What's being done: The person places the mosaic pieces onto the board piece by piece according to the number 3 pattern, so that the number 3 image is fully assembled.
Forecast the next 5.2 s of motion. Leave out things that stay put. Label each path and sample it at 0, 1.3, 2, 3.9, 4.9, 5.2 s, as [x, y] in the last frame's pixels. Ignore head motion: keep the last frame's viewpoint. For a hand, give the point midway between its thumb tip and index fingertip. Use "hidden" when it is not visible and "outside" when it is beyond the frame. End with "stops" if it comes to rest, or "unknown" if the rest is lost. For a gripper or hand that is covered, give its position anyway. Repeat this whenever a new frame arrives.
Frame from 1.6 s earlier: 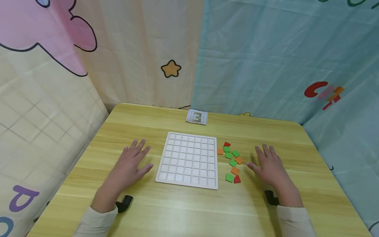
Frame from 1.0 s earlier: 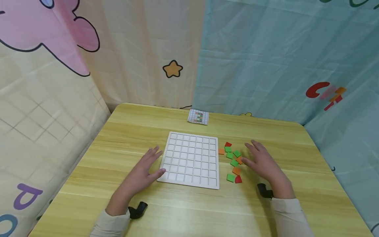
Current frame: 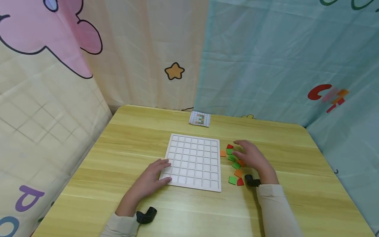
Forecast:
orange square tile: [223, 153] [223, 153] [222, 153] [223, 152] [211, 146] [204, 145]
right hand: [232, 148] [221, 150] [220, 152] [223, 153] [209, 148] [202, 146]

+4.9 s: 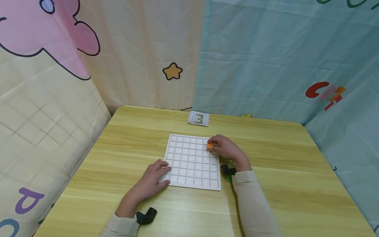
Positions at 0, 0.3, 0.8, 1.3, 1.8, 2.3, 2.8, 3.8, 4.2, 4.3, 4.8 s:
orange square tile: [210, 145] [203, 145] [191, 144] [186, 144] stops
right hand: [208, 147] [201, 146] [190, 145] [184, 145] [185, 145] [184, 145] [184, 145] [184, 145] [192, 140] [196, 139] [217, 140]

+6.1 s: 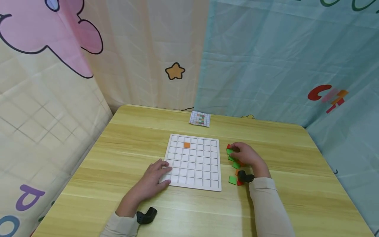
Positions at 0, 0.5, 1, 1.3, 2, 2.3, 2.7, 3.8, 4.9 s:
green square tile: [229, 151] [228, 151] [226, 152] [226, 152] [225, 152] [225, 152] [223, 149] [203, 144] [193, 145]
right hand: [229, 153] [226, 153] [225, 154] [224, 154] [224, 154] [224, 154] [223, 150] [201, 145] [192, 146]

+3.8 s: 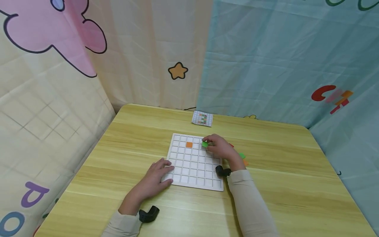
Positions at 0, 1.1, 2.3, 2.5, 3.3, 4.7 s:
green square tile: [205, 144] [195, 145] stops
right hand: [203, 145] [194, 145] [194, 146] [194, 146] [209, 142] [228, 146]

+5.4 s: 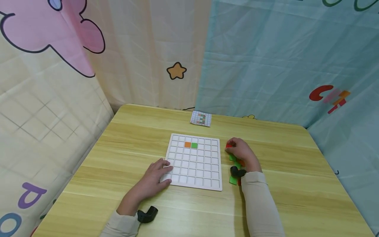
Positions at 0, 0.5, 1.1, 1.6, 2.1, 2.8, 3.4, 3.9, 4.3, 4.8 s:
red quarter-circle tile: [229, 145] [228, 146] [228, 145] [227, 145] [227, 145] [225, 144] [215, 140] [208, 141] [204, 142] [201, 145]
right hand: [226, 147] [225, 147] [227, 146] [227, 146] [225, 146] [223, 144] [213, 141] [205, 142] [200, 144] [199, 145]

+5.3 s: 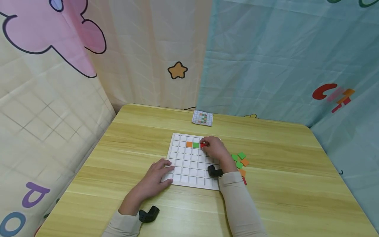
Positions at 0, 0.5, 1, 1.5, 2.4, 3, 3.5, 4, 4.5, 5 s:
right hand: [200, 146] [200, 146] [200, 144] [210, 142] [238, 151] [240, 156] [239, 156] [239, 155] stops

